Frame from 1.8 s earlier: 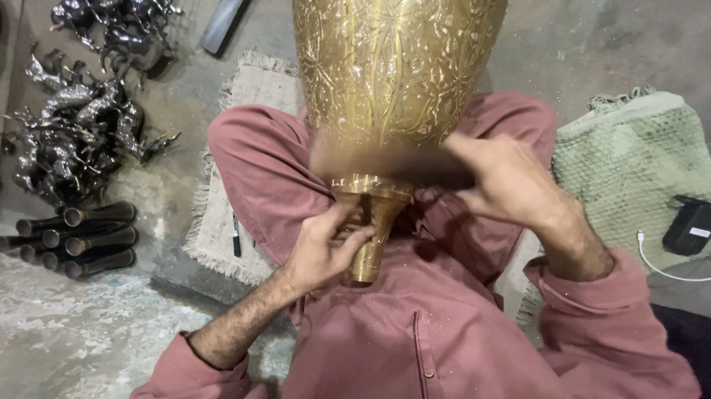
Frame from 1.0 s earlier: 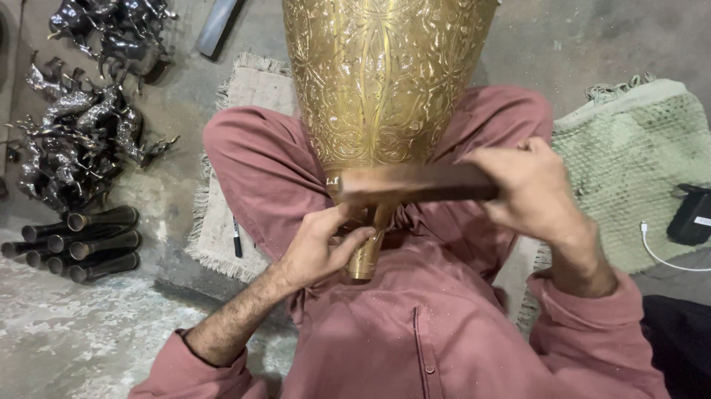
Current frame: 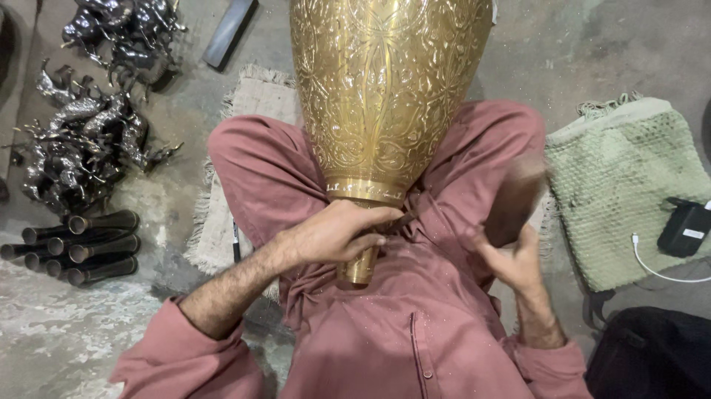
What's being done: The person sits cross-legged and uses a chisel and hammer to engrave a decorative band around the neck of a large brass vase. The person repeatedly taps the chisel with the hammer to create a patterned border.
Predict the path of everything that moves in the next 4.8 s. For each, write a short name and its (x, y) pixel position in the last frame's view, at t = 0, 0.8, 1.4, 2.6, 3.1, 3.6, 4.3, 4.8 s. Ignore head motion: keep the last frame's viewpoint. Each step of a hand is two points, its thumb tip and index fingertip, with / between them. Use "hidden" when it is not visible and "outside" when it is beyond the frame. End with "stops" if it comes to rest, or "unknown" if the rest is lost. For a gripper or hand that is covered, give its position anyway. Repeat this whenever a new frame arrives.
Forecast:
wooden block mallet: (514, 203) (466, 231) (534, 200) (496, 206) (489, 191) (491, 209) (509, 123) (463, 163)
small metal chisel: (391, 225) (402, 231) (398, 232) (380, 208) (403, 226) (403, 225) (385, 222) (398, 221)
left hand: (381, 241)/(401, 214) (381, 247)/(409, 227) (384, 250)/(404, 223) (373, 234)/(381, 199) (392, 243)/(410, 214) (395, 245)/(411, 216) (384, 243)/(385, 210) (390, 242)/(396, 206)
right hand: (474, 236)/(483, 221) (472, 248)/(484, 230) (488, 237)/(501, 218) (495, 241)/(501, 216) (493, 227)/(508, 206) (505, 231)/(514, 214) (504, 191)/(500, 160) (510, 198)/(500, 164)

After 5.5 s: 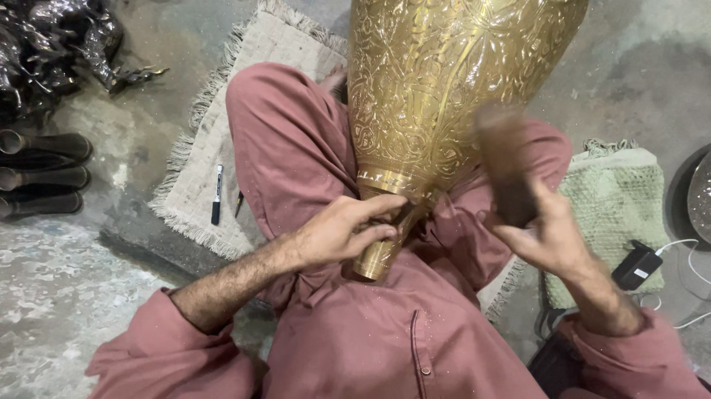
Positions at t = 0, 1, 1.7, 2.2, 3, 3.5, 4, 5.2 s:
wooden block mallet: (507, 166) (436, 191) (428, 185) (441, 182) (449, 188) (462, 169) (459, 149) (434, 178)
small metal chisel: (402, 214) (367, 225) (377, 222) (385, 223) (381, 206) (380, 206) (366, 210) (372, 208)
left hand: (393, 234)/(408, 199) (374, 242)/(374, 206) (375, 243)/(378, 216) (376, 244)/(384, 224) (374, 228)/(382, 193) (374, 230)/(379, 194) (366, 229)/(364, 197) (369, 231)/(370, 199)
right hand: (492, 219)/(497, 188) (505, 199)/(510, 184) (469, 211)/(466, 188) (470, 215)/(461, 194) (454, 229)/(466, 200) (474, 204)/(479, 181) (470, 198)/(469, 173) (450, 198)/(452, 171)

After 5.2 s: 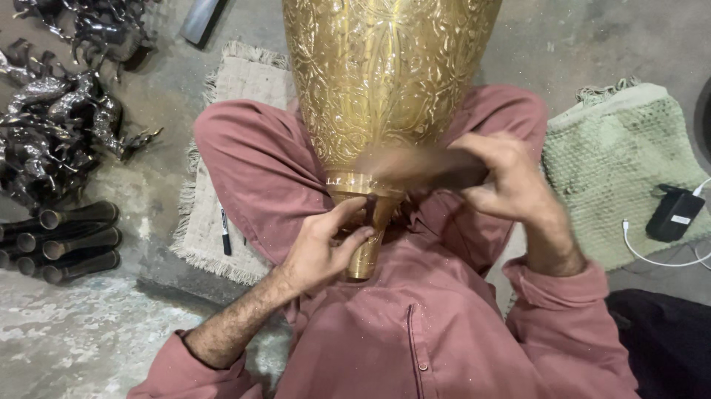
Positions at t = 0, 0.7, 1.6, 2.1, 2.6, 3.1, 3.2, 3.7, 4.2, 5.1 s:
wooden block mallet: (424, 167) (433, 193) (478, 223) (496, 203) (449, 185) (463, 192) (498, 186) (484, 201) (517, 204) (476, 174)
small metal chisel: (370, 211) (372, 220) (402, 226) (387, 221) (387, 208) (394, 213) (400, 215) (408, 214) (414, 216) (395, 210)
left hand: (371, 233)/(366, 202) (374, 233)/(384, 203) (382, 243)/(403, 219) (375, 234)/(390, 204) (378, 229)/(391, 196) (390, 232)/(403, 203) (391, 233)/(406, 205) (396, 232)/(412, 204) (399, 233)/(420, 207) (385, 231)/(393, 200)
right hand: (446, 184)/(440, 157) (465, 204)/(460, 180) (477, 248)/(491, 222) (475, 235)/(485, 215) (481, 210)/(488, 185) (496, 211)/(496, 188) (494, 211)/(496, 193) (501, 213)/(504, 194) (493, 218)/(506, 206) (493, 198)/(498, 173)

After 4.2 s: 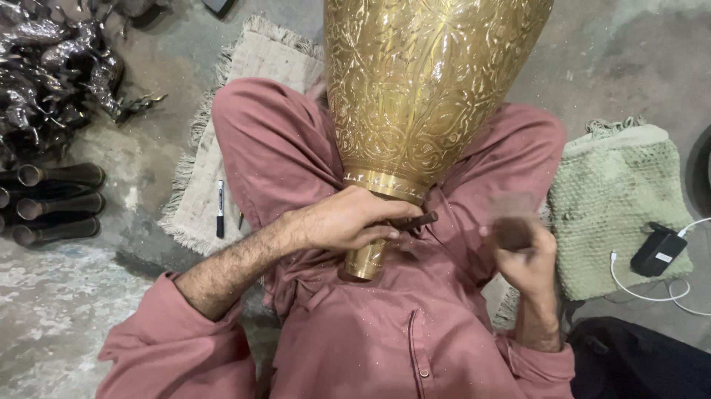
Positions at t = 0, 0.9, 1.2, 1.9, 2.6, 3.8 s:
wooden block mallet: (512, 223) (477, 189) (476, 154) (413, 158) (410, 189) (464, 236)
small metal chisel: (414, 222) (396, 213) (380, 211) (359, 210) (363, 221) (398, 231)
left hand: (397, 237)/(422, 214) (382, 233)/(395, 203) (376, 231)/(380, 198) (361, 232)/(363, 208) (365, 235)/(366, 210) (382, 247)/(404, 224)
right hand: (487, 233)/(501, 223) (491, 214)/(500, 191) (491, 200)/(492, 170) (481, 175)/(475, 167) (453, 191)/(463, 176) (470, 258)/(479, 240)

